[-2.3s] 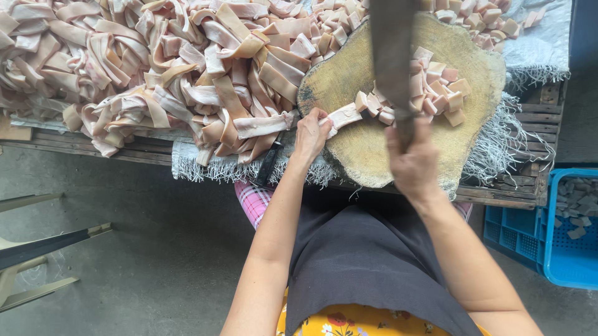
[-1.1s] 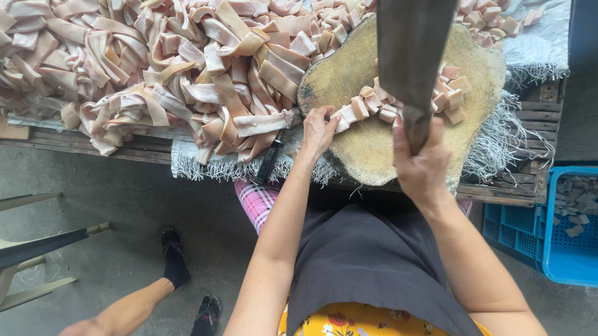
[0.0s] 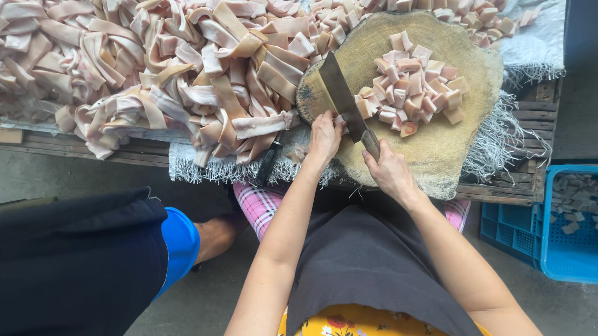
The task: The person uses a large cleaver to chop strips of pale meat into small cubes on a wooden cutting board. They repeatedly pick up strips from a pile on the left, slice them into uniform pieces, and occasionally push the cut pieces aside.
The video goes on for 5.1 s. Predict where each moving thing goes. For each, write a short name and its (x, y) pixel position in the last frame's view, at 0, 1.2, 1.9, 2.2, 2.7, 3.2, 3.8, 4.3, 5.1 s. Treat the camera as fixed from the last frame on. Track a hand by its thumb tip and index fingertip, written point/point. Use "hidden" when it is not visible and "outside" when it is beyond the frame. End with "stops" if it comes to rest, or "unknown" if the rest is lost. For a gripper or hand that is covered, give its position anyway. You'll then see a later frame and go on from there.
large cleaver: (344, 98) (395, 89) (392, 85) (385, 81) (345, 91) (371, 53) (389, 55) (389, 56) (369, 59)
pile of meat cubes: (413, 84) (451, 74) (423, 77) stops
pale meat strip: (261, 124) (268, 125) (346, 121) (330, 123) (319, 123) (322, 121) (321, 120) (325, 121) (328, 120)
left hand: (342, 122)/(335, 115) (258, 140)/(246, 123) (331, 124)/(324, 128) (312, 127)/(305, 127) (305, 127)/(301, 126) (307, 125)/(302, 122) (312, 124)/(307, 122) (318, 122)/(313, 122) (316, 123)/(312, 120)
right hand: (365, 152)/(378, 148) (409, 144)/(423, 144) (404, 140)/(418, 137) (398, 142)/(411, 130) (365, 143)/(380, 141) (380, 130)/(396, 121) (383, 129)/(397, 119) (392, 128)/(402, 121) (374, 136)/(385, 131)

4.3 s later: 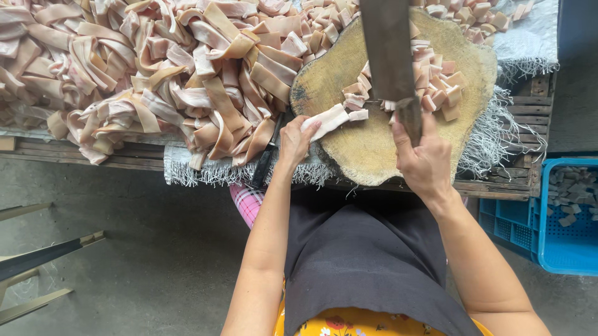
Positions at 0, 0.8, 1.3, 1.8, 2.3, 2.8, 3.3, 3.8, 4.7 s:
large cleaver: (390, 56) (369, 59) (390, 59) (358, 77) (340, 97) (360, 81) (337, 97) (333, 99) (388, 90)
pale meat strip: (324, 121) (328, 121) (332, 121) (332, 121) (330, 120) (339, 120) (336, 122) hidden hidden
left hand: (318, 122)/(312, 123) (316, 124)/(311, 120) (322, 123)/(319, 120) (324, 120)/(321, 116) (322, 120)/(318, 117) (331, 120)/(328, 117) (333, 120)/(327, 118) (283, 109)/(277, 102) (271, 83)/(257, 65)
right hand: (393, 129)/(403, 122) (374, 136)/(385, 131) (390, 136)/(401, 127) (381, 144)/(393, 138) (364, 156)/(377, 154) (377, 148)/(389, 144) (362, 152)/(376, 150) (363, 166)/(374, 159) (403, 145)/(419, 130)

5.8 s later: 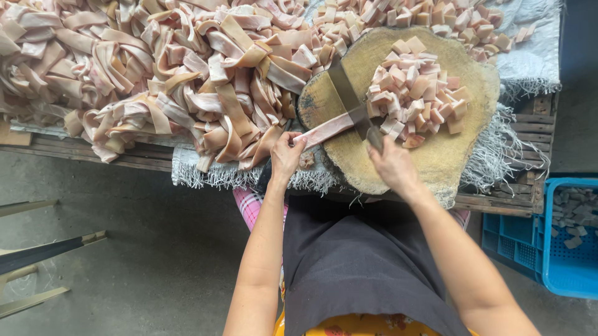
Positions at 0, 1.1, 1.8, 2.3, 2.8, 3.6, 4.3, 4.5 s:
large cleaver: (351, 101) (395, 47) (368, 58) (396, 61) (365, 103) (372, 65) (369, 88) (354, 91)
left hand: (303, 137)/(298, 134) (307, 131)/(304, 126) (312, 129)/(310, 124) (323, 128)/(320, 122) (324, 127)/(321, 121) (326, 122)/(323, 116) (325, 129)/(321, 114) (268, 141)/(259, 129)
right hand: (371, 142)/(383, 141) (393, 126)/(404, 122) (373, 134)/(384, 130) (395, 138)/(404, 136) (384, 154)/(392, 151) (387, 143)/(399, 137) (379, 148)/(382, 152) (375, 158)/(379, 154)

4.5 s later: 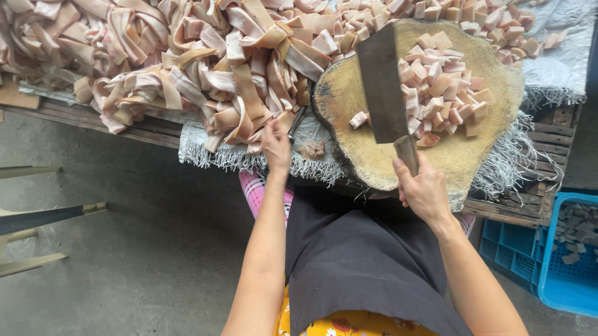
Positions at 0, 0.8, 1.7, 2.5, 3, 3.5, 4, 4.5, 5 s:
large cleaver: (383, 89) (411, 105) (410, 106) (378, 88) (366, 90) (418, 62) (420, 76) (366, 98) (385, 66)
pile of meat cubes: (441, 89) (454, 86) stops
pale meat strip: (278, 125) (309, 89) (356, 114) (338, 118) (342, 118) (352, 115) stops
left hand: (284, 130)/(277, 117) (315, 104)/(307, 87) (324, 109)/(318, 93) (312, 126)/(311, 121) (319, 125)/(318, 120) (331, 120)/(330, 116) (337, 122)/(337, 114) (339, 119)/(334, 114) (342, 117)/(338, 114)
right hand: (395, 160)/(399, 157) (422, 159)/(432, 164) (423, 163)/(434, 163) (394, 144)/(404, 142) (383, 141)/(396, 137) (404, 132)/(416, 125) (426, 132)/(439, 127) (381, 148)/(396, 145) (387, 136)/(401, 131)

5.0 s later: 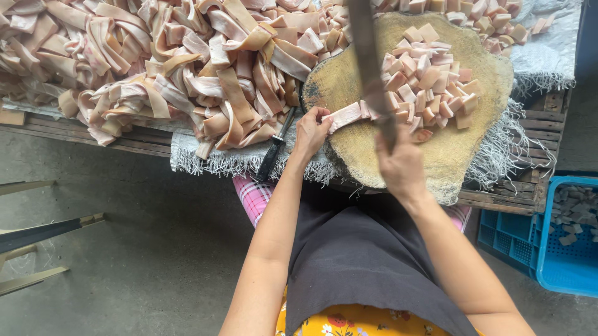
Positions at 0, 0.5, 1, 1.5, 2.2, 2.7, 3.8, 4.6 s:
large cleaver: (368, 65) (388, 59) (361, 82) (336, 99) (414, 75) (437, 97) (350, 124) (385, 104)
pale meat strip: (343, 117) (342, 117) (347, 119) (340, 123) (350, 116) (354, 108) hidden hidden
pale meat strip: hidden hidden hidden hidden hidden hidden (295, 69) (266, 119)
left hand: (330, 118)/(326, 114) (333, 117)/(331, 112) (336, 118)/(335, 115) (323, 114)/(320, 107) (348, 120)/(349, 106) (351, 111)/(345, 111) (279, 77)/(283, 49) (265, 130)/(261, 104)
right hand: (374, 136)/(389, 130) (394, 136)/(405, 131) (379, 146)/(391, 145) (353, 157)/(368, 153) (411, 150)/(410, 153) (429, 165)/(428, 172) (379, 178)/(390, 173) (405, 162)/(420, 149)

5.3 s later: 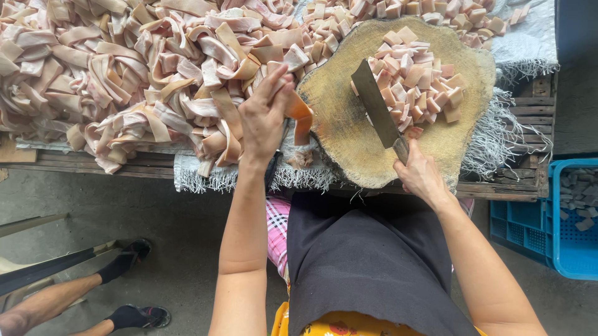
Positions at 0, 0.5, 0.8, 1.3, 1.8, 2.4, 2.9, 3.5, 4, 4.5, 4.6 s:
large cleaver: (376, 105) (376, 106) (375, 104) (374, 103) (375, 103) (353, 88) (304, 90) (321, 98) (349, 122) (309, 88) (312, 87)
pale meat strip: (295, 107) (330, 132) (332, 145) (330, 128) (334, 108) (330, 133) (331, 131) (332, 133) (334, 135) (330, 129) (331, 131)
left hand: (291, 85)/(286, 62) (293, 136)/(292, 107) (314, 168)/(303, 146) (308, 137)/(304, 133) (325, 99)/(319, 108) (308, 109)/(295, 98) (308, 113)/(301, 104) (308, 111)/(303, 107) (313, 113)/(303, 103) (311, 117)/(295, 101) (313, 115)/(298, 101)
right hand: (397, 160)/(407, 146) (397, 161)/(409, 145) (396, 161)/(408, 145) (395, 159)/(407, 143) (394, 158)/(404, 145) (377, 147)/(388, 133) (333, 122)/(344, 112) (352, 137)/(364, 121) (378, 163)/(388, 155) (337, 125)/(351, 117) (338, 123)/(352, 116)

